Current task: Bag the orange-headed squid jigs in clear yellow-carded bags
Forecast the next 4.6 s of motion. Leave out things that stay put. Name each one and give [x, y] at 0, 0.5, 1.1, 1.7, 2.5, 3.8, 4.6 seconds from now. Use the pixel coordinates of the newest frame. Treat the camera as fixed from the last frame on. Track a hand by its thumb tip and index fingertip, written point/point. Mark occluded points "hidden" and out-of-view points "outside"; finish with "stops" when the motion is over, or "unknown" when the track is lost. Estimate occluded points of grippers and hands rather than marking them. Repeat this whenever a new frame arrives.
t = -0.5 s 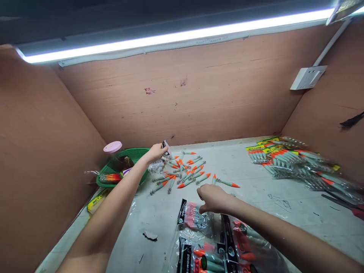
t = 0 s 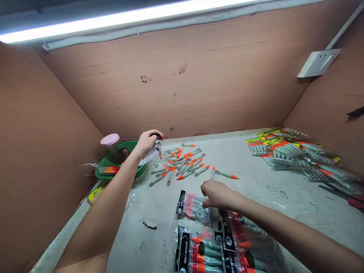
black-topped squid jig packet: [193, 206] [192, 208] [183, 186] [183, 164] [162, 145] hidden hidden
black-topped squid jig packet: [200, 253] [200, 253] [200, 253] [200, 253] [200, 253] [200, 264] [174, 207]
black-topped squid jig packet: [247, 263] [247, 263] [247, 263] [247, 263] [247, 263] [247, 263] [236, 249]
bunch of empty plastic wrappers: [150, 156] [160, 217] [152, 207] [165, 202] [157, 156] [141, 235] [120, 254]
left hand: [159, 137]/[164, 138] [181, 205]/[186, 191] [181, 184]/[179, 184] [179, 169]/[180, 165] [166, 137]/[164, 134] [178, 222]/[175, 217] [167, 201]/[161, 206]
right hand: [205, 208]/[205, 196] [204, 213]/[199, 197] [202, 169]/[204, 173] [193, 145]/[198, 146] [198, 154]/[207, 156] [188, 252]/[194, 240] [231, 222]/[235, 226]

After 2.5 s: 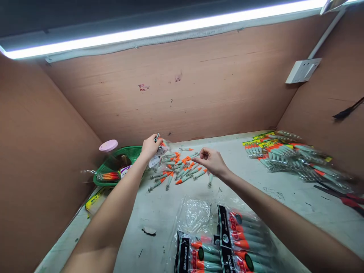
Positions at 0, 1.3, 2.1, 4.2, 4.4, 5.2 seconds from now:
black-topped squid jig packet: [199, 256] [199, 268] [171, 210] [186, 186] stops
black-topped squid jig packet: hidden hidden [187, 239] [199, 255] [197, 255] [191, 236]
black-topped squid jig packet: [246, 262] [246, 262] [234, 251] [227, 254] stops
bunch of empty plastic wrappers: [155, 161] [139, 241] [119, 260] hidden [136, 234] [146, 211]
left hand: [164, 142]/[162, 140] [177, 226]/[173, 222] [165, 205]/[159, 211] unknown
right hand: [195, 158]/[204, 160] [187, 258]/[193, 245] [229, 224]/[232, 229] [199, 237]/[191, 230] [198, 241]/[191, 231] [202, 226]/[191, 222]

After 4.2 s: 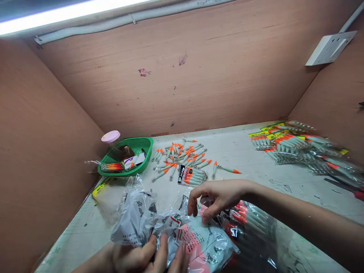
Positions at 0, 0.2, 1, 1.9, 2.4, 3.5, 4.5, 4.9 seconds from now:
black-topped squid jig packet: [205, 245] [202, 244] [197, 227] [173, 198] [181, 150] hidden hidden hidden
black-topped squid jig packet: hidden hidden hidden [194, 223] [194, 223] [190, 223] [159, 181] [165, 197]
bunch of empty plastic wrappers: hidden [141, 222] [150, 202] [160, 226] [158, 173] [146, 216] [149, 237] [146, 244]
right hand: [205, 228]/[196, 220] [203, 231]/[196, 221] [209, 218]/[197, 213] [180, 190]/[185, 189] [198, 140]/[198, 146] [207, 221]/[207, 212] [201, 170]/[197, 164] [201, 174]/[198, 176]

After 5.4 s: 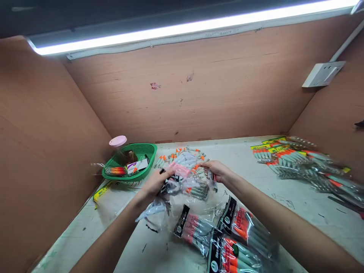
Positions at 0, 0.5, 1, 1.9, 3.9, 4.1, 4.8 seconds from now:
black-topped squid jig packet: [197, 191] [197, 191] [195, 185] [202, 188] [213, 222] [200, 209] [177, 160]
black-topped squid jig packet: [183, 170] [176, 158] [168, 148] hidden hidden hidden hidden
bunch of empty plastic wrappers: [156, 212] [159, 174] [151, 171] [164, 183] [160, 187] [155, 186] [162, 171]
left hand: [180, 172]/[179, 179] [176, 147]/[170, 152] [163, 144]/[161, 142] [191, 195]/[192, 177] [176, 217]/[177, 214] [175, 202]/[174, 208] [175, 142]/[172, 141]
right hand: [197, 160]/[197, 161] [203, 166]/[206, 167] [202, 182]/[204, 180] [200, 186]/[201, 181] [220, 230]/[222, 220] [223, 214]/[224, 204] [204, 150]/[205, 148]

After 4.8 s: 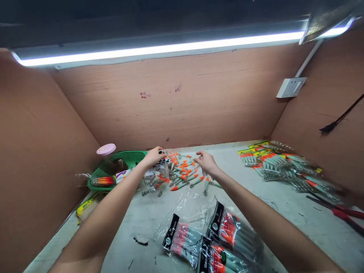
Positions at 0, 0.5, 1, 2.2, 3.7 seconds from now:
black-topped squid jig packet: [163, 167] [152, 165] hidden hidden hidden
black-topped squid jig packet: [183, 238] [183, 238] [182, 240] hidden [169, 220]
black-topped squid jig packet: [233, 231] [233, 231] [233, 231] [209, 217] [208, 219]
bunch of empty plastic wrappers: [151, 179] [143, 177] [132, 235] hidden [142, 248]
large clear plastic bag: [209, 235] [209, 235] [209, 235] [208, 238] [192, 230]
left hand: [165, 149]/[163, 148] [157, 149]/[151, 149] [157, 214]/[158, 209] unknown
right hand: [193, 156]/[194, 154] [181, 183]/[184, 182] [175, 219]/[178, 218] [209, 218]/[214, 225] [179, 198]/[182, 202]

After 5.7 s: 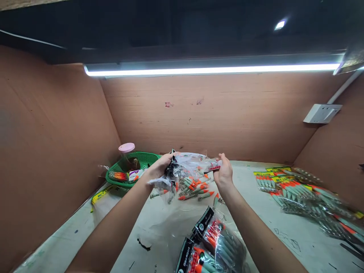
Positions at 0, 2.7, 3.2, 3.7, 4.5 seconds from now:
black-topped squid jig packet: [200, 261] [200, 261] [200, 261] [187, 261] [184, 248]
large clear plastic bag: [205, 239] [205, 239] [205, 239] [221, 248] [224, 248]

